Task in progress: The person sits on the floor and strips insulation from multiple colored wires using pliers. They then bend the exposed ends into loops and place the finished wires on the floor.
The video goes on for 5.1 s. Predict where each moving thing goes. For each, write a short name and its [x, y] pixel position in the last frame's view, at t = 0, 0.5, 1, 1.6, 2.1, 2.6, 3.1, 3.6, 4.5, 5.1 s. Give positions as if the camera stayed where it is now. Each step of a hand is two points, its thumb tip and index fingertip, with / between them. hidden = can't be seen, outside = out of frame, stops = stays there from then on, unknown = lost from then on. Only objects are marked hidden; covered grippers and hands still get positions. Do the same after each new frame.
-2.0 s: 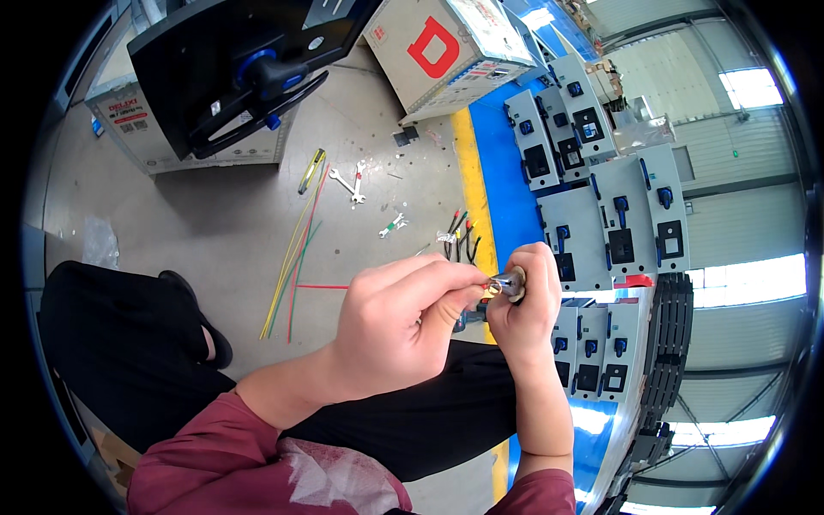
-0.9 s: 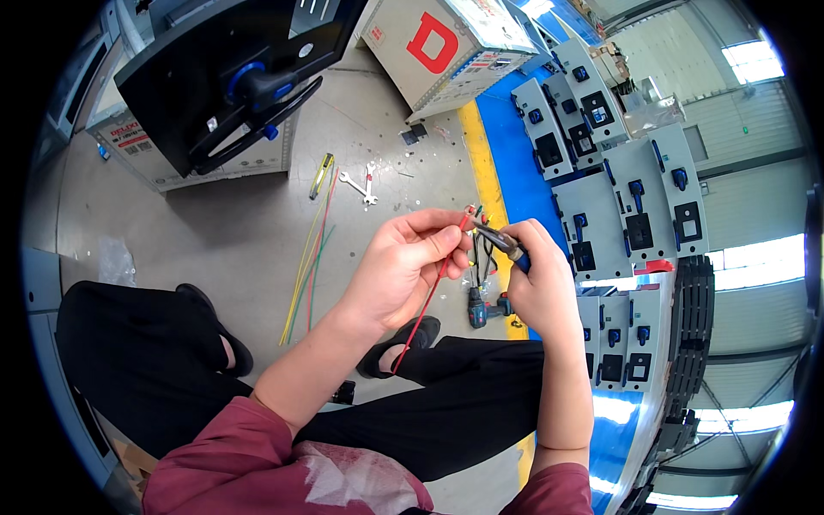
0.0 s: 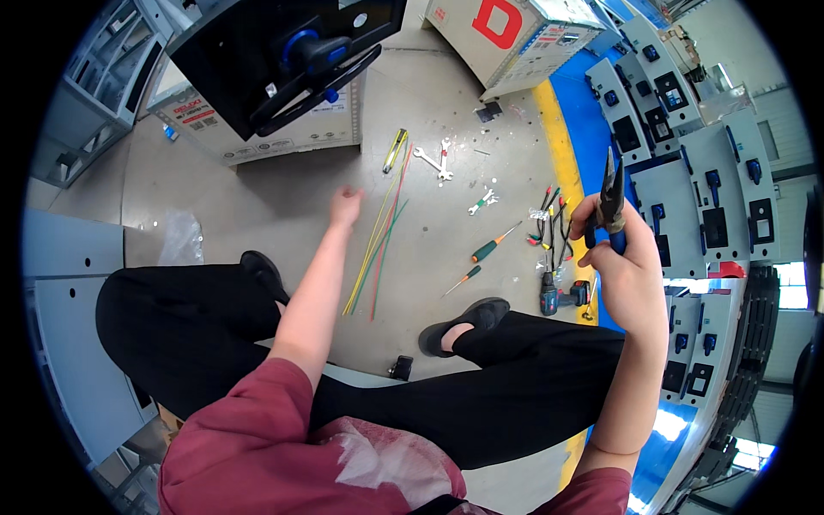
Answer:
red wire: [366, 239] [320, 236] stops
yellow wire: [371, 241] [371, 241] [370, 208] [537, 211] [536, 196] [451, 191] [459, 218] [529, 319] outside hidden
needle-nose pliers with dark blue handles: [612, 215] [581, 224] [570, 211] [594, 184] [586, 196] [607, 213] hidden hidden hidden hidden
cutting pliers with light blue handles: hidden hidden hidden hidden hidden hidden hidden [504, 382] [617, 406] [639, 255]
left hand: [363, 192]/[358, 190] [380, 250]/[375, 243] [397, 245]/[393, 246] [511, 272]/[507, 264] [529, 230]/[536, 206] [461, 147]/[473, 149] [416, 145]/[426, 142] [492, 208]/[494, 214] [533, 272]/[540, 269] [484, 188]/[495, 178]
right hand: [601, 255]/[584, 219] [579, 257]/[561, 227] [568, 253]/[550, 225] [570, 188]/[575, 186] [547, 207]/[557, 205] [582, 249]/[578, 214] [550, 379]/[555, 376] [461, 369]/[477, 373] [629, 396]/[619, 398] [657, 255]/[626, 239]

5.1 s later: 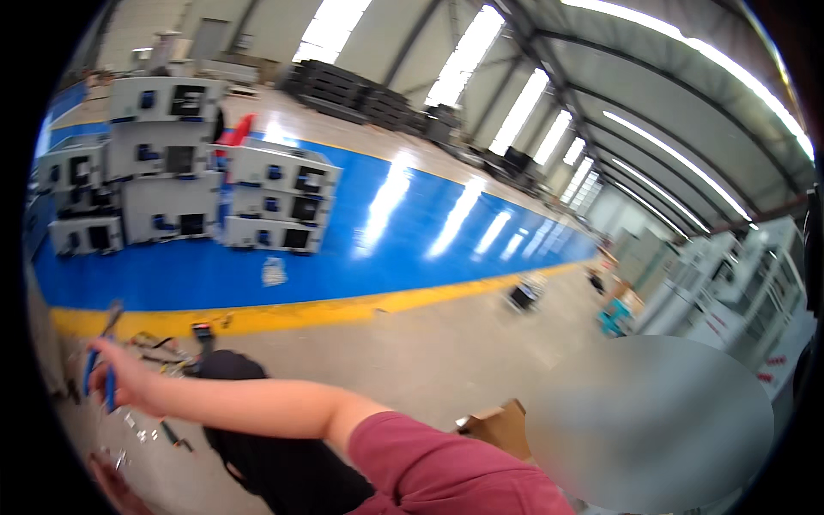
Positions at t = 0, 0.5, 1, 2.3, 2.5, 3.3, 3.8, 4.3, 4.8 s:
cutting pliers with light blue handles: [103, 350] [80, 354] [108, 407] [100, 424] [100, 421] [101, 424] [101, 419] [89, 405] [97, 411]
right hand: [102, 332]/[98, 357] [93, 385]/[80, 368] [119, 409]/[80, 386] [112, 420]/[82, 409] [110, 415]/[79, 407] [115, 423]/[84, 414] [114, 415]/[88, 410] [85, 390]/[68, 400] [96, 396]/[72, 405]

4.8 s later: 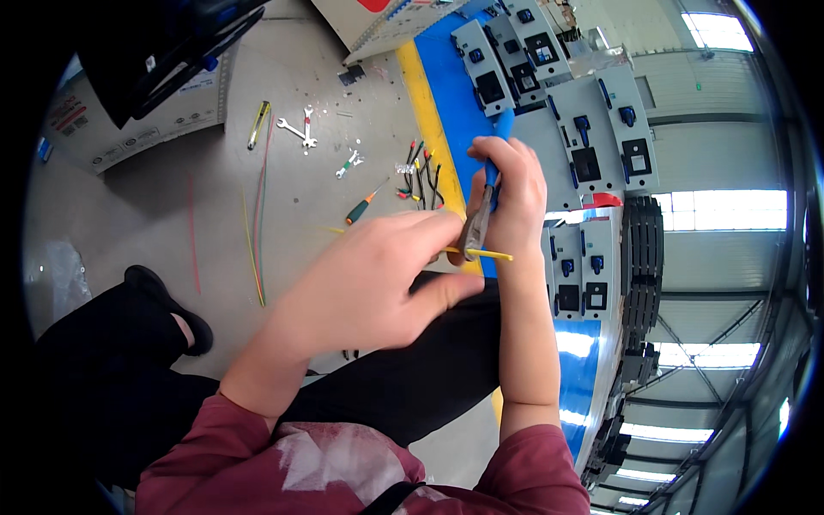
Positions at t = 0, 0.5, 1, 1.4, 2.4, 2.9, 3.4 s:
yellow wire: [367, 236] [338, 232] [392, 203] [375, 203] [324, 204] [311, 173] [312, 182]
needle-nose pliers with dark blue handles: hidden [353, 340] [353, 340] [353, 340] hidden hidden [626, 257]
cutting pliers with light blue handles: [487, 200] [508, 188] [606, 235] hidden hidden hidden hidden
left hand: [467, 275]/[445, 259] [489, 250]/[429, 236] [439, 191]/[414, 193] [370, 151]/[373, 164] [345, 109]/[361, 110] [337, 112]/[343, 109] [348, 118]/[356, 111]
right hand: [479, 180]/[476, 142] [499, 177]/[510, 144] [602, 232]/[602, 221] [425, 317]/[424, 320] [394, 324]/[396, 325] [407, 312]/[410, 313] [526, 247]/[538, 244]

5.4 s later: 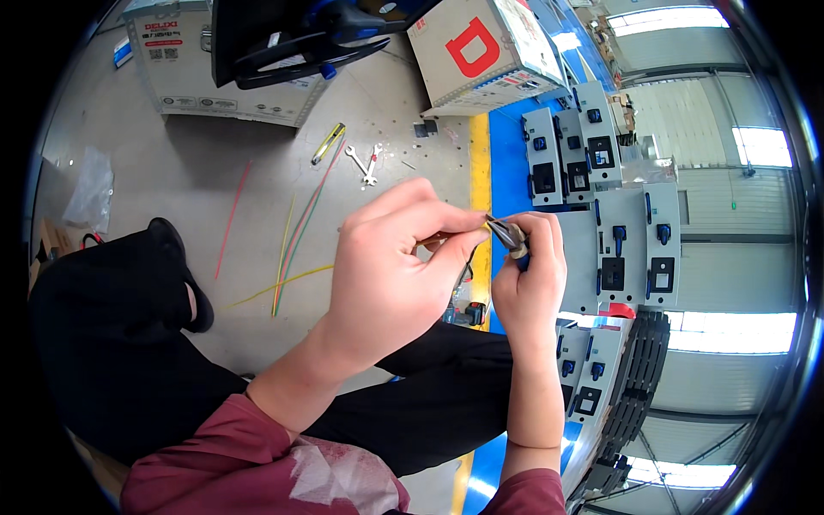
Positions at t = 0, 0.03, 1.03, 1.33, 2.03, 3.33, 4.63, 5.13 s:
yellow wire: [327, 268] [326, 268] [308, 230] [320, 231] [368, 196] [391, 216] [366, 254] [381, 237]
needle-nose pliers with dark blue handles: [514, 242] [513, 242] [509, 312] [503, 322] [506, 276] [525, 313] [530, 261] [498, 342]
left hand: [471, 235]/[476, 218] [470, 237]/[474, 221] [470, 331]/[484, 296] [475, 340]/[490, 307] [461, 268]/[475, 264] [497, 334]/[503, 320] [498, 261]/[510, 239] [482, 312]/[520, 298]
right hand: [517, 257]/[515, 224] [515, 257]/[514, 225] [505, 314]/[484, 297] [499, 320]/[480, 305] [500, 283]/[492, 257] [520, 308]/[521, 287] [532, 272]/[536, 253] [488, 370]/[459, 360]

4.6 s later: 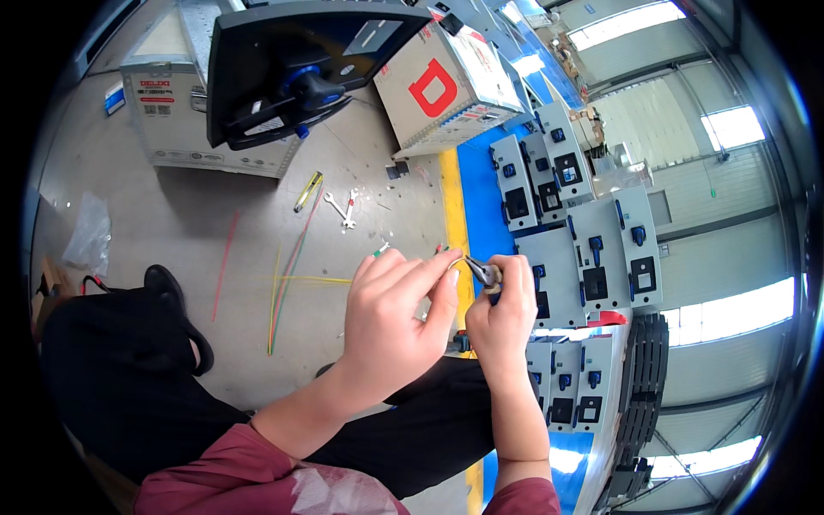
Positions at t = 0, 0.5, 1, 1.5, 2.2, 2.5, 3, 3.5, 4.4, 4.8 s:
yellow wire: [342, 281] [352, 265] [363, 255] [383, 261] [417, 264] [400, 281] [430, 307] [411, 329] [442, 348] [448, 348]
needle-nose pliers with dark blue handles: [489, 277] [466, 348] [472, 359] [471, 380] [483, 392] [495, 405] [528, 393] [546, 384] [520, 360] [526, 364]
left hand: [450, 276]/[457, 257] [439, 318]/[467, 302] [427, 340]/[467, 327] [438, 362]/[479, 350] [471, 353]/[471, 354] [466, 371]/[499, 371] [503, 371]/[527, 363] [524, 388]/[540, 376] [507, 372]/[524, 349] [507, 366]/[523, 344]
right hand: [494, 287]/[493, 269] [461, 375]/[432, 367] [470, 385]/[420, 350] [475, 407]/[437, 399] [477, 410]/[463, 400] [478, 406]/[475, 394] [491, 359]/[518, 361] [509, 357]/[533, 364] [508, 371]/[502, 353] [513, 368]/[503, 345]

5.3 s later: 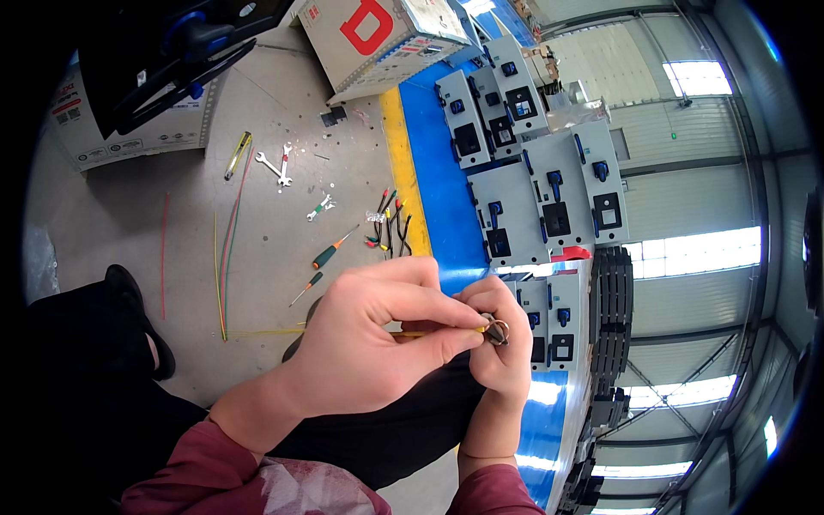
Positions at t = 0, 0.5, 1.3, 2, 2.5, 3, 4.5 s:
yellow wire: [386, 333] [382, 335] [325, 356] [436, 305] [441, 293] [445, 342] [385, 262]
needle-nose pliers with dark blue handles: [493, 331] [495, 341] [525, 356] [478, 292] [478, 295] [501, 312] [435, 264]
left hand: [465, 344]/[478, 322] [459, 352]/[477, 328] [486, 384]/[512, 376] [455, 308]/[457, 295] [453, 299]/[452, 288] [470, 330]/[469, 318] [406, 257]/[402, 255]
right hand: [476, 333]/[468, 314] [468, 329]/[475, 323] [517, 320]/[523, 329] [468, 299]/[449, 281] [471, 302]/[463, 277] [481, 289]/[502, 289] [451, 284]/[444, 265]

